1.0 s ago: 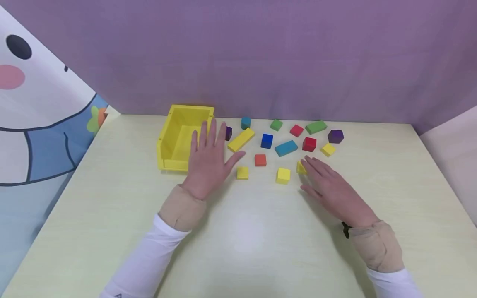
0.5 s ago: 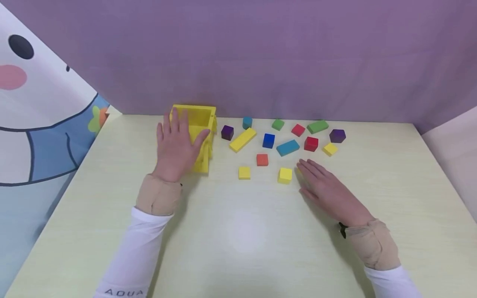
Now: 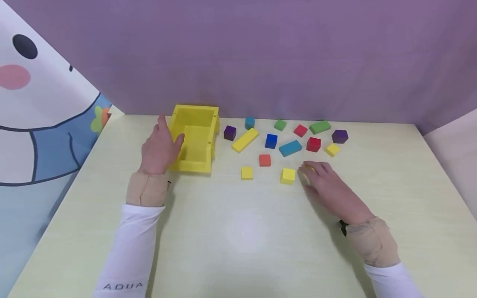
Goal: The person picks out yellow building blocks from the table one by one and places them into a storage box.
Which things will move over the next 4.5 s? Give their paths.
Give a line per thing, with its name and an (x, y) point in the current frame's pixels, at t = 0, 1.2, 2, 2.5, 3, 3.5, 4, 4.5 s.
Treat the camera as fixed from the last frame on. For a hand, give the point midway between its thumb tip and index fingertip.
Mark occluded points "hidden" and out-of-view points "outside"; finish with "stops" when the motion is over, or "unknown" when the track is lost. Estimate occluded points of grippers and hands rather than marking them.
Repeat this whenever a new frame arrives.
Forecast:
flat yellow square block: hidden (294, 161) (251, 155) (224, 151) (198, 148) hidden hidden hidden
left hand: (169, 124) (169, 134) stops
right hand: (302, 180) (289, 164) (245, 158) (217, 154) (192, 152) (189, 155) (192, 157) (193, 154)

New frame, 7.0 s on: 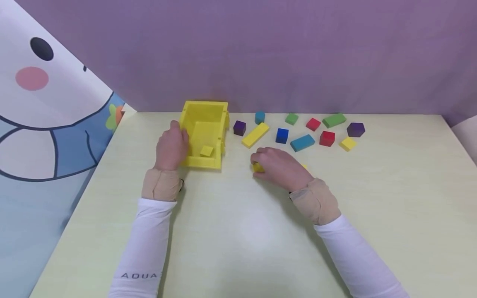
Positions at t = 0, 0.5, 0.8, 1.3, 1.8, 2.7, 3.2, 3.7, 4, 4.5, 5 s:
flat yellow square block: (258, 167) (255, 161) (242, 155) (219, 149) (198, 144) hidden hidden hidden hidden (198, 153) (198, 153)
right hand: (252, 173) (249, 167) (236, 162) (213, 154) (195, 150) (186, 151) (189, 152) (191, 152) (190, 154) (203, 142) (225, 138)

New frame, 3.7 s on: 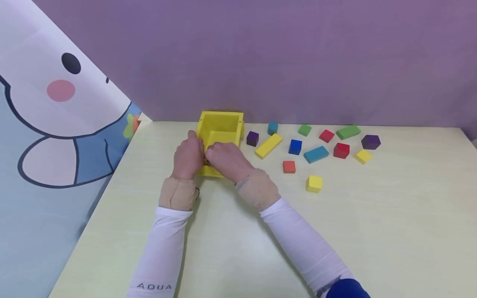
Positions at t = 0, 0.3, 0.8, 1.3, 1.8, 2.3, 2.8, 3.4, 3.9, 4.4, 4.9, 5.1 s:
long yellow block: (269, 146) (269, 146) (269, 146) (269, 146) (269, 146) (274, 142) (273, 145) (262, 149) (255, 148) (248, 144) (230, 139) (222, 137)
right hand: (206, 161) (204, 163) (218, 151) (240, 147) (252, 157) (254, 154) (256, 155) (251, 152) (247, 148) (239, 143) (220, 138) (213, 136)

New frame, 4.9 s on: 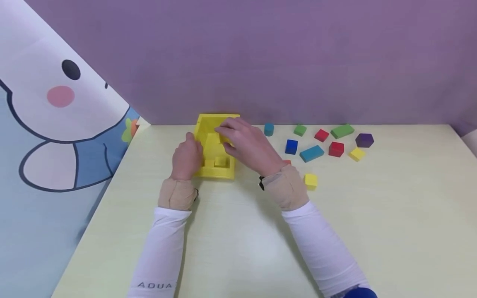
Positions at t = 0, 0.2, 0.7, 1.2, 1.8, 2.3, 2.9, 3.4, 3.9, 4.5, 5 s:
long yellow block: (227, 138) (220, 137) (209, 138) (206, 143) (206, 150) (205, 154) hidden hidden hidden (216, 151) (216, 151)
right hand: (217, 139) (211, 137) (201, 139) (202, 142) (204, 151) (203, 155) (204, 156) (207, 157) (203, 157) (214, 150) (231, 154)

